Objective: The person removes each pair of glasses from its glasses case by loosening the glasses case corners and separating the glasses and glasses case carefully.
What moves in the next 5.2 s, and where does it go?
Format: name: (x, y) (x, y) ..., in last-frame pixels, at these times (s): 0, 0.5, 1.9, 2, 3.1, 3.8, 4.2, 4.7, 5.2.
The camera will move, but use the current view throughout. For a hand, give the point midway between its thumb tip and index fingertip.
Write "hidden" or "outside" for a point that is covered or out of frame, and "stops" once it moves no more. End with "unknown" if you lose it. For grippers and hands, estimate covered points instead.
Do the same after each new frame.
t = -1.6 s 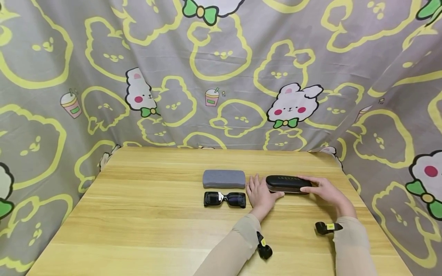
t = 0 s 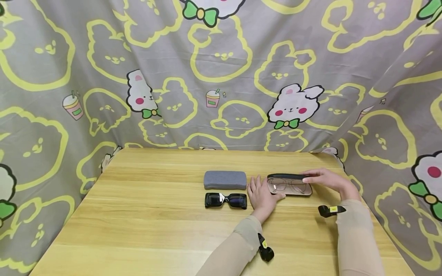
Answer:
right hand: (304, 178) (301, 176) (307, 180) (308, 179) (308, 184) (304, 186) (301, 186) stops

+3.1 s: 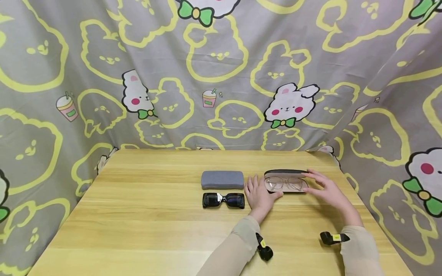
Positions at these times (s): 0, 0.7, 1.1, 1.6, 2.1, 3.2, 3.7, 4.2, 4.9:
right hand: (304, 183) (301, 184) (298, 184) (297, 183) (296, 184) (296, 183) (296, 183) (298, 182) (302, 182)

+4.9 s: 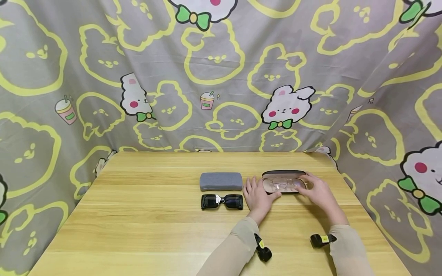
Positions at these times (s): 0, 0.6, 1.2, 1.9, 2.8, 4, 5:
thin metal-framed clear glasses: (288, 183) (293, 182) (295, 183) (295, 189) (296, 198) (295, 204) (295, 205)
right hand: (300, 183) (305, 181) (308, 181) (309, 188) (310, 196) (306, 202) (304, 204)

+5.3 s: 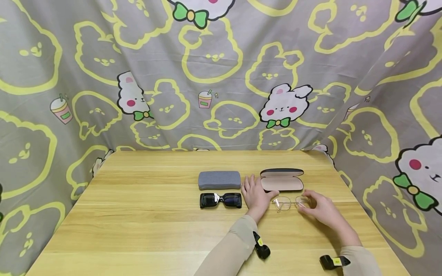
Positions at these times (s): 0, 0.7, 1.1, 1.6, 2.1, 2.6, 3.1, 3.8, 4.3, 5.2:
right hand: (301, 203) (301, 204) (302, 203) (303, 198) (305, 191) (303, 184) (303, 175) (302, 171) (299, 170) (294, 168)

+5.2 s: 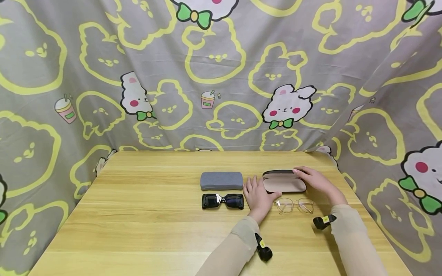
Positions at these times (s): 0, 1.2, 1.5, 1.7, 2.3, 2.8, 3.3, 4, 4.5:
right hand: (297, 170) (297, 173) (296, 174) (296, 174) (296, 176) stops

